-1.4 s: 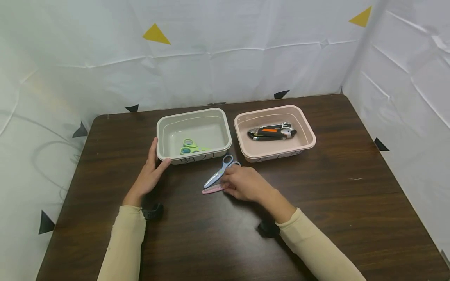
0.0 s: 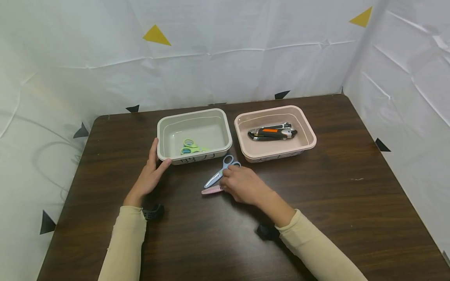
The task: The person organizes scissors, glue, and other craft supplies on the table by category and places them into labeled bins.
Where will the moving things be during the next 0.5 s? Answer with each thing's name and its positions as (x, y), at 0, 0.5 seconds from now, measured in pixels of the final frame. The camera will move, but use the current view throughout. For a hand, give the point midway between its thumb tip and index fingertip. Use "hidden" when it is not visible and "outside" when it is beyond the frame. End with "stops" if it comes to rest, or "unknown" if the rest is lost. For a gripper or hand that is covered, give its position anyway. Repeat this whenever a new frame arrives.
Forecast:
pink scissors: (224, 187) (213, 163)
right hand: (225, 185) (217, 161)

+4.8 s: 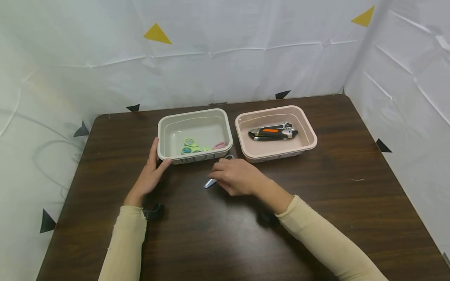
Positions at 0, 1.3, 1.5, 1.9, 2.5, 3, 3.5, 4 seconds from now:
blue scissors: (221, 173) (225, 176) (225, 177) (224, 187) (214, 185) (211, 156) (205, 143) (204, 143)
right hand: (216, 177) (226, 173) (228, 175) (226, 184) (218, 180) (214, 153) (209, 141) (205, 143)

